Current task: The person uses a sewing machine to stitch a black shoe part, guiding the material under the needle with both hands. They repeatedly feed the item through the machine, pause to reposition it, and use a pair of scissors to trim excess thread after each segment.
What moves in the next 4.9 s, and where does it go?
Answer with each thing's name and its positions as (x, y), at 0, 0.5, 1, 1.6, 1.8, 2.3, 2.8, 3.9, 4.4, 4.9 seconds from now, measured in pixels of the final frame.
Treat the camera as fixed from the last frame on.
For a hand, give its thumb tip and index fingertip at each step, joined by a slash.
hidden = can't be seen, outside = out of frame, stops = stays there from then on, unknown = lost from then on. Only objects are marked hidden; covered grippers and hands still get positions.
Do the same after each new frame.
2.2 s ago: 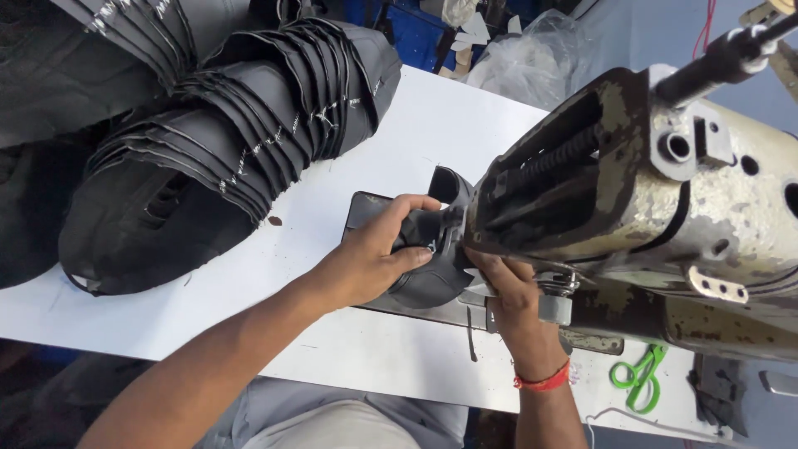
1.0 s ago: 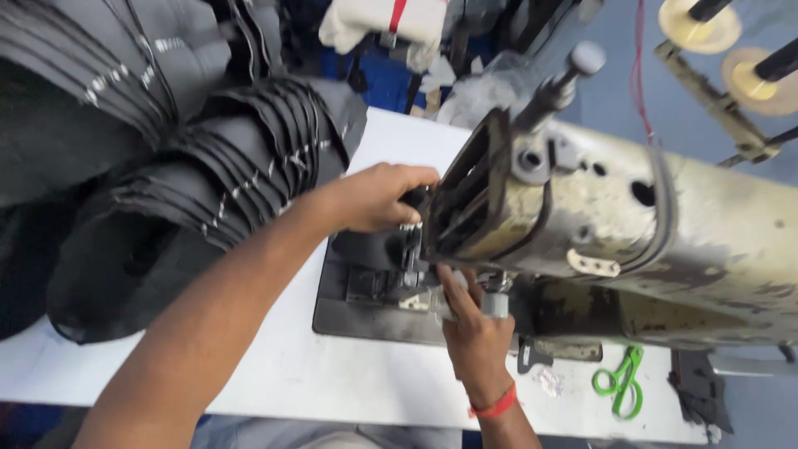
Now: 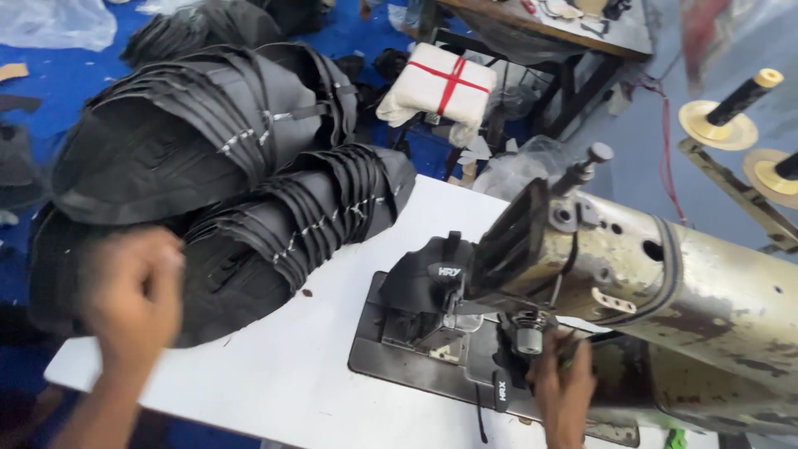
black shoe upper: (156, 156) (150, 166) (116, 259) (352, 386) (359, 387) (367, 369) (416, 442) (465, 400) stops
black HRX heel patch: hidden (453, 389) (457, 383) (463, 379) (463, 378) (474, 373) hidden (452, 417) stops
green-handled thread snips: (564, 353) (483, 402) (487, 396) (494, 391) (494, 392) (500, 392) (517, 412) (505, 433) (501, 425) (509, 430)
left hand: (171, 254)/(163, 245) (95, 204)/(47, 199) (21, 282)/(24, 255) (305, 348)/(313, 324) (312, 333)/(325, 316) outside/(384, 392) outside/(387, 429) (445, 396)/(447, 376) (458, 396)/(426, 381) (455, 393)/(439, 379)
right hand: (543, 345)/(549, 337) (465, 391)/(464, 381) (467, 387)/(468, 373) (474, 384)/(475, 372) (474, 382)/(471, 375) (484, 378)/(479, 375) (502, 417)/(492, 415) (468, 417)/(473, 413) (466, 411)/(473, 409) (473, 414)/(481, 402)

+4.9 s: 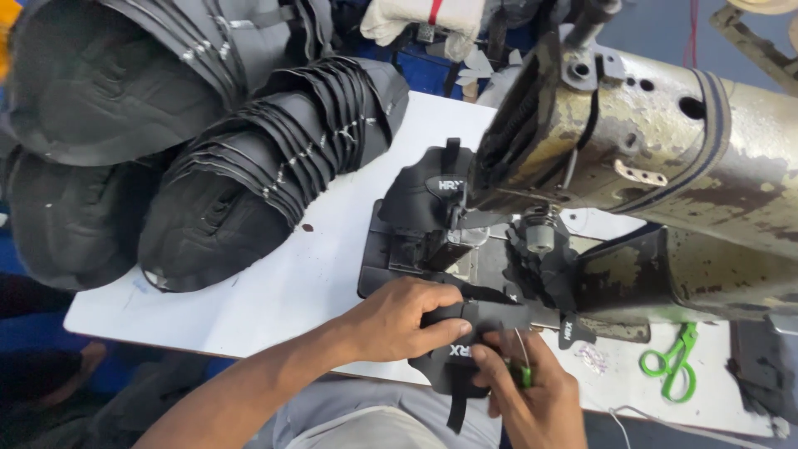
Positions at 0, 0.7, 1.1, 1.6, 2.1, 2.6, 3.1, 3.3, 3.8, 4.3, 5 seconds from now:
black shoe upper: (474, 339) (456, 345) (458, 339) (454, 334) (459, 337) (457, 350) (451, 337) (450, 337) (448, 338) (448, 336) (450, 330)
black HRX heel patch: (463, 349) (461, 355) (460, 347) (457, 344) (464, 350) (455, 349) (447, 338) (445, 337) (443, 338) (444, 336) (446, 330)
green-handled thread snips: (524, 363) (522, 318) (524, 317) (514, 307) (527, 318) (515, 319) (505, 308) (504, 308) (503, 307) (502, 304) (506, 300)
left hand: (465, 329)/(447, 318) (449, 344)/(447, 327) (450, 339)/(431, 328) (449, 335)/(438, 323) (458, 337)/(451, 328) (456, 332)/(440, 320) (451, 321)/(437, 309) (450, 320)/(434, 311) (445, 320)/(430, 309) (446, 320)/(426, 311) (444, 321)/(431, 316)
right hand: (486, 350)/(494, 338) (487, 328)/(504, 311) (482, 337)/(509, 312) (472, 329)/(499, 308) (482, 342)/(504, 315) (468, 345)/(504, 311) (457, 335)/(494, 302) (456, 337)/(495, 304) (452, 340)/(496, 307) (453, 339)/(495, 305) (458, 329)/(492, 292)

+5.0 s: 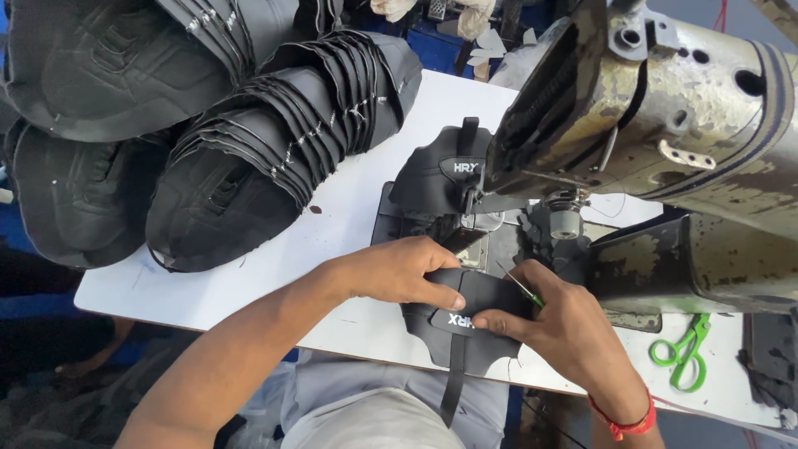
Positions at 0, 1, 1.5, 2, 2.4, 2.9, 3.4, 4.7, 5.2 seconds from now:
black shoe upper: (464, 318) (462, 325) (461, 325) (461, 308) (459, 271) (457, 262) (460, 248) (458, 245) (452, 241)
black HRX heel patch: (460, 318) (459, 325) (457, 329) (454, 311) (452, 276) (452, 268) (453, 252) (450, 230) (447, 213)
green-handled thread snips: (525, 289) (525, 295) (523, 296) (520, 273) (518, 229) (520, 221) hidden (517, 228) (511, 240)
left hand: (458, 310)/(444, 303) (455, 314)/(444, 305) (456, 306)/(435, 304) (454, 277)/(428, 282) (452, 237)/(432, 250) (448, 226)/(440, 238) (441, 228)/(455, 219) (451, 220)/(437, 185) (450, 212)/(454, 175)
right hand: (473, 318)/(510, 280) (478, 325)/(507, 283) (473, 327)/(508, 286) (473, 303)/(509, 259) (478, 264)/(503, 220) (473, 247)/(492, 207) (476, 234)/(485, 211) (476, 228)/(490, 213) (487, 231)/(504, 230)

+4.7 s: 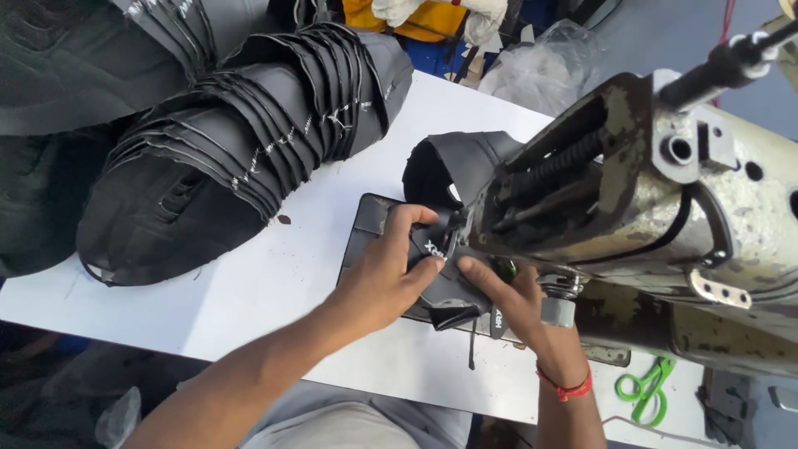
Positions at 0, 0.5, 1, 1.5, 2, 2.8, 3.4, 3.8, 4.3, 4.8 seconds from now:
black shoe upper: (459, 165) (459, 165) (459, 165) (459, 165) (459, 165) (388, 191) (372, 223) (387, 218) (365, 200) (405, 207)
black shoe upper: (443, 274) (436, 269) (438, 257) (445, 239) (445, 233) (439, 284) (439, 284) (419, 292) (405, 287) (417, 279)
black HRX heel patch: (435, 251) (434, 233) (435, 224) (432, 225) (433, 217) (440, 258) (440, 258) hidden hidden hidden
green-handled thread snips: (506, 268) (498, 279) hidden hidden hidden hidden (514, 342) hidden hidden hidden
left hand: (438, 258)/(426, 216) (437, 248)/(445, 204) (443, 239)/(441, 203) (439, 237)/(418, 204) (436, 230)/(417, 194) (400, 254)/(379, 262) (365, 230)/(344, 218) (372, 244)/(352, 232) (364, 258)/(370, 242) (367, 285)/(319, 265)
right hand: (464, 265)/(479, 246) (474, 269)/(493, 264) (502, 249)/(485, 224) (513, 227)/(505, 204) (522, 251)/(518, 235) (548, 266)/(549, 255) (503, 341)/(528, 325) (402, 274)/(444, 275) (391, 255)/(429, 259) (391, 286)/(438, 266)

